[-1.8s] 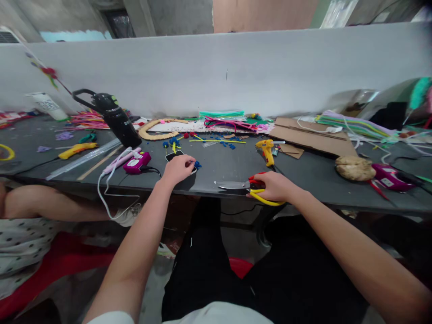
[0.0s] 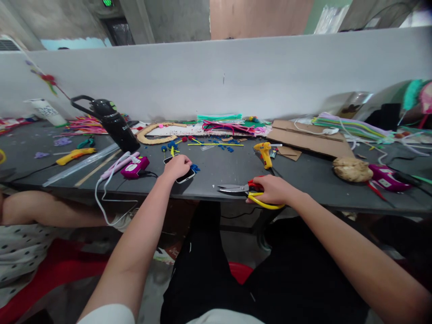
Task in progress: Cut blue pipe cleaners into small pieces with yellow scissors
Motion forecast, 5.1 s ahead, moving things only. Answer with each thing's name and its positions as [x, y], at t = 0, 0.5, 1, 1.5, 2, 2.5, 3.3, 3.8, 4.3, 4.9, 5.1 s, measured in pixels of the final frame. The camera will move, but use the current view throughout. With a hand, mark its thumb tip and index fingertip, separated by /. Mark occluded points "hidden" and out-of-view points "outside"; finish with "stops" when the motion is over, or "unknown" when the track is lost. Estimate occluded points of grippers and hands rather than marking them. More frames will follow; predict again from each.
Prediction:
yellow and red handled scissors: [247, 191] [246, 188] [253, 184] [258, 190] [257, 192] [261, 188] [255, 184] [257, 176] [243, 169] [249, 162] [249, 162]
short blue pipe cleaner piece: hidden hidden hidden hidden hidden [226, 147] [219, 173] [225, 176] [233, 179] [239, 176] [239, 176]
left hand: [191, 164]/[190, 166] [204, 161]/[200, 165] [208, 164]/[200, 174] [229, 150]/[229, 149] [230, 151]/[230, 152] [224, 148]/[226, 145] [220, 175]/[219, 175] [225, 178]/[226, 178] [234, 182]/[235, 182] [224, 175]/[223, 184] [223, 177]/[223, 178]
right hand: [248, 201]/[257, 192] [248, 201]/[253, 186] [253, 194]/[260, 183] [261, 196]/[264, 187] [262, 197]/[265, 190] [262, 194]/[267, 187] [252, 196]/[268, 190] [249, 186]/[261, 184] [232, 180]/[240, 179] [239, 173]/[246, 173] [239, 174]/[245, 173]

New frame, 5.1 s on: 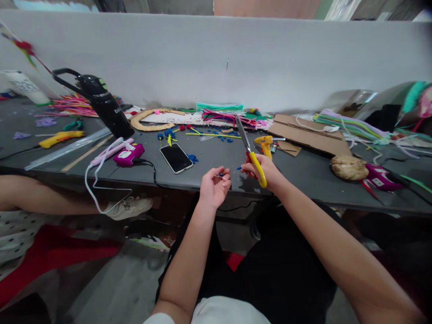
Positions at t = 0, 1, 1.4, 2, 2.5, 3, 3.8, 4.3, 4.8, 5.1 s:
yellow and red handled scissors: [251, 155] [247, 163] [248, 168] [264, 158] [260, 177] [253, 179] stops
short blue pipe cleaner piece: [240, 168] [227, 170] [215, 165] [214, 165] [217, 166] [219, 166] stops
left hand: [223, 169]/[224, 170] [227, 169]/[227, 175] [214, 166]/[215, 171] [212, 166]/[214, 171] [215, 168]/[217, 172] stops
right hand: [240, 167]/[246, 166] [237, 173]/[247, 172] [245, 179]/[253, 169] [258, 170]/[262, 156] [265, 187]/[263, 176] [260, 190]/[256, 181] [260, 190]/[255, 180] [256, 189]/[263, 187] [257, 188]/[260, 186] [257, 188]/[260, 185]

